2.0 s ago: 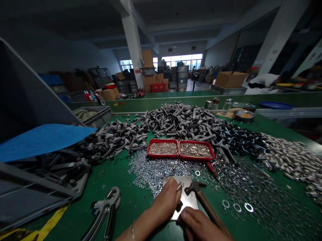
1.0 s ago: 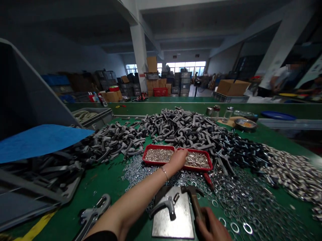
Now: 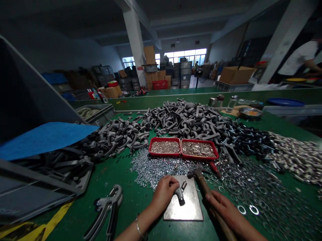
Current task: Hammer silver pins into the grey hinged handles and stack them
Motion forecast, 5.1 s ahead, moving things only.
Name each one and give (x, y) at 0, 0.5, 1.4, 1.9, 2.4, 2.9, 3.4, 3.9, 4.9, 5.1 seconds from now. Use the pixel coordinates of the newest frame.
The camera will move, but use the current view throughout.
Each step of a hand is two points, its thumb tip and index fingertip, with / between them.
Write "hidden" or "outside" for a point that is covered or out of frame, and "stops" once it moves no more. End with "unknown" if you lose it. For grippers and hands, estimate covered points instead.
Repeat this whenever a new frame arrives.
wooden-handled claw hammer: (210, 197) (199, 194) (214, 189) stops
grey handle with spring: (178, 192) (178, 192) hidden hidden hidden (188, 220) (188, 225) (190, 225) (183, 205) (183, 205)
grey hooked handle half: hidden hidden hidden (176, 120) (170, 148) (174, 210) (176, 206) (179, 213) (175, 194) (175, 194)
left hand: (177, 183)/(178, 185) (180, 204)/(174, 175) (148, 139)/(150, 138) (183, 132)/(181, 130) (172, 149)/(172, 143) (177, 198)/(182, 204) (179, 206)/(183, 206) (187, 230)/(182, 212) unknown
right hand: (206, 195)/(205, 201) (204, 201)/(204, 205) unknown

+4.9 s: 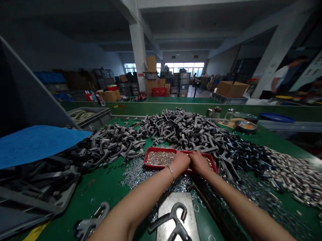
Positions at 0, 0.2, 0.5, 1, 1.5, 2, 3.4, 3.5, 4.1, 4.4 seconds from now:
wooden-handled claw hammer: (215, 213) (215, 213) (215, 213) (215, 213) (200, 193) (213, 209) (224, 226) stops
grey handle with spring: (179, 230) (179, 230) (179, 230) (179, 230) (177, 227) (179, 227) (172, 213) (172, 213) (172, 214) (171, 216)
grey hooked handle half: (170, 215) (170, 215) (170, 215) (170, 215) (174, 207) (174, 207) (184, 216) (184, 216) (184, 221) (185, 229)
red-handled screwdriver: (213, 185) (213, 185) (213, 185) (213, 185) (213, 185) (213, 185) (220, 179) (212, 183) (191, 191) (180, 191)
right hand: (188, 159)/(189, 160) (190, 158)/(188, 160) (194, 159)/(193, 159) (189, 205)/(190, 212) (194, 203)/(193, 200) (210, 213)/(208, 210) (215, 185)/(218, 184) (203, 186)/(204, 188) (183, 193)/(184, 196) (175, 199)/(176, 199)

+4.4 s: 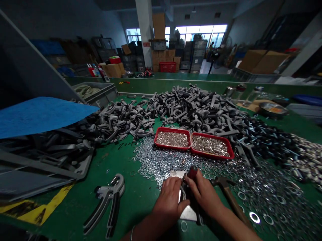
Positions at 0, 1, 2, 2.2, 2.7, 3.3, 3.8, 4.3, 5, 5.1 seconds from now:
grey hooked handle half: (196, 206) (192, 191) (194, 194) (194, 196) (194, 192) (193, 191) (191, 189) (191, 189) (189, 186) (190, 186)
red-handled screwdriver: (192, 173) (204, 169) stops
left hand: (186, 202)/(185, 183) (172, 139)/(170, 135) (186, 188)/(186, 188) (186, 198)/(189, 190) (181, 186)/(182, 189) (182, 190)/(185, 187) (168, 138)/(165, 135) (170, 139)/(167, 134) (165, 140)/(163, 143) (171, 154)/(167, 156)
right hand: (188, 180)/(189, 180) (181, 141)/(183, 143) (179, 141)/(180, 137) (178, 141)/(179, 137) (178, 141)/(179, 137) (177, 141)/(178, 138) (185, 145)/(187, 147) (197, 183)/(196, 182) (187, 186)/(185, 188) (186, 186)/(185, 187)

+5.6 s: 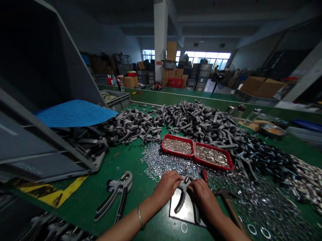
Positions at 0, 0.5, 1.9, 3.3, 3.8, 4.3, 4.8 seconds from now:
wooden-handled claw hammer: (235, 214) (235, 214) (235, 214) (227, 207) (208, 204) (222, 204) (222, 204)
left hand: (179, 181)/(183, 183) (179, 182)/(180, 183) (183, 188)/(182, 188) (179, 180)/(180, 179) (186, 172)/(188, 175) (188, 175)/(190, 179) (188, 176)/(189, 180)
right hand: (190, 187)/(189, 191) (199, 190)/(199, 192) (192, 194)/(188, 192) (220, 216)/(213, 206) (212, 210)/(209, 214) (218, 205)/(214, 209) (218, 206)/(213, 208)

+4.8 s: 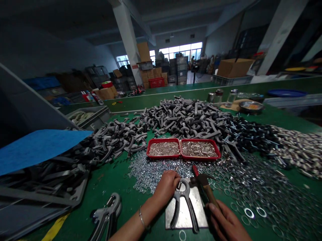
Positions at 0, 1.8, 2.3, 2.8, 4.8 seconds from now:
wooden-handled claw hammer: (212, 200) hidden (244, 207) stops
grey handle with spring: (177, 197) (161, 203) (95, 221) (95, 215) (95, 215)
grey hooked handle half: (188, 197) (171, 201) (106, 217) (105, 210) (105, 210)
left hand: (178, 177)/(180, 181) (157, 199)/(157, 196) (107, 201)/(115, 192) (133, 181)/(137, 184) unknown

